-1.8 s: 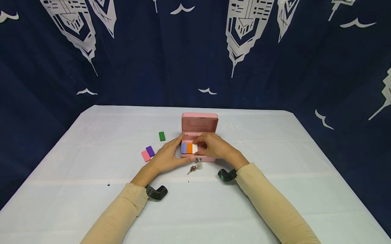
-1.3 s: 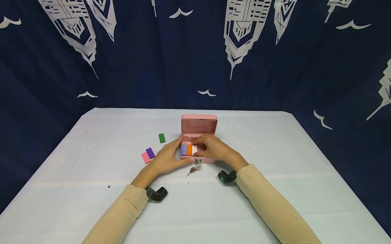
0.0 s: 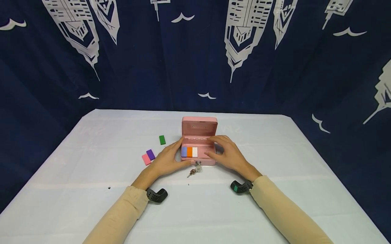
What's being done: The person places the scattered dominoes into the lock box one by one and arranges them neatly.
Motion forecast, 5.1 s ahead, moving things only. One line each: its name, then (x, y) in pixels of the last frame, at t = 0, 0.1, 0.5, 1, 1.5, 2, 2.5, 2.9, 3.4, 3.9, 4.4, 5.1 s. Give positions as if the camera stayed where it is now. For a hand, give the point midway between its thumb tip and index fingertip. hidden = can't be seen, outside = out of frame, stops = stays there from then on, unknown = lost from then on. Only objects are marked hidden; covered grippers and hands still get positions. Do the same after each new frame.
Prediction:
green domino: (162, 140) (162, 140) (162, 140) (162, 140) (164, 140) (166, 141) (171, 141) (176, 143) (192, 145) (205, 146) (212, 147) (212, 151)

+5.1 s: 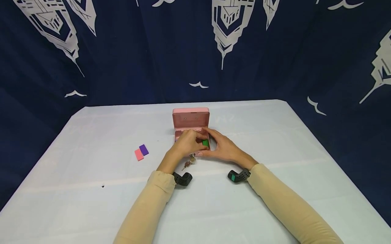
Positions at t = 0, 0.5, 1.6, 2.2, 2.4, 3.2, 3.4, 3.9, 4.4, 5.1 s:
left hand: (212, 144) (210, 141) (211, 140) (202, 139) (192, 134) (156, 139) (151, 143) (149, 157) stops

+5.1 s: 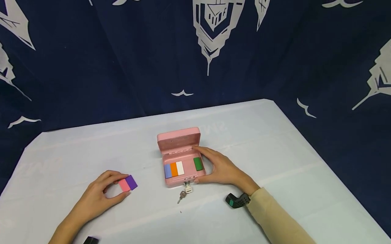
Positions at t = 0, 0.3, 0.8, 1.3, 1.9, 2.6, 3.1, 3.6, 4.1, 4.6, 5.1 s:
pink domino: (124, 185) (123, 185) (123, 184) (123, 185) (137, 173) (146, 155) (174, 139) (182, 136) (184, 139) (185, 141) (185, 142)
purple domino: (131, 182) (131, 183) (131, 182) (131, 182) (145, 172) (154, 168) stops
pink metal lock box: (181, 157) (181, 157) (181, 157) (178, 155) (174, 140) (176, 134) (177, 132) stops
left hand: (133, 185) (132, 186) (131, 185) (131, 185) (146, 174) (154, 155) (178, 139) (188, 136) (189, 138) (189, 140) (191, 142)
right hand: (198, 164) (196, 163) (195, 163) (194, 162) (190, 147) (190, 141) stops

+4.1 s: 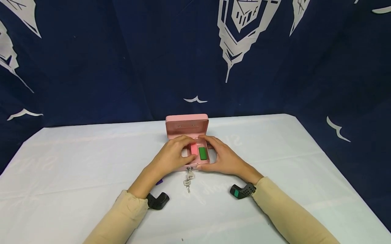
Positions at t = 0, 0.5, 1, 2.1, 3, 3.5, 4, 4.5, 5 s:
purple domino: (159, 182) (159, 182) (159, 182) (159, 182) (159, 182) (157, 179) (162, 172) (160, 169) (162, 150)
left hand: (200, 149) (201, 151) (202, 154) (204, 152) (169, 166) (158, 178) (163, 173) (166, 173) (170, 153)

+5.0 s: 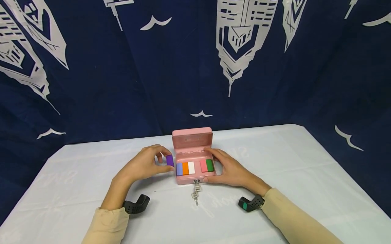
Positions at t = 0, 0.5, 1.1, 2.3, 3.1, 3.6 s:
purple domino: (170, 161) (190, 154) (198, 163) stops
left hand: (177, 164) (196, 157) (204, 164) stops

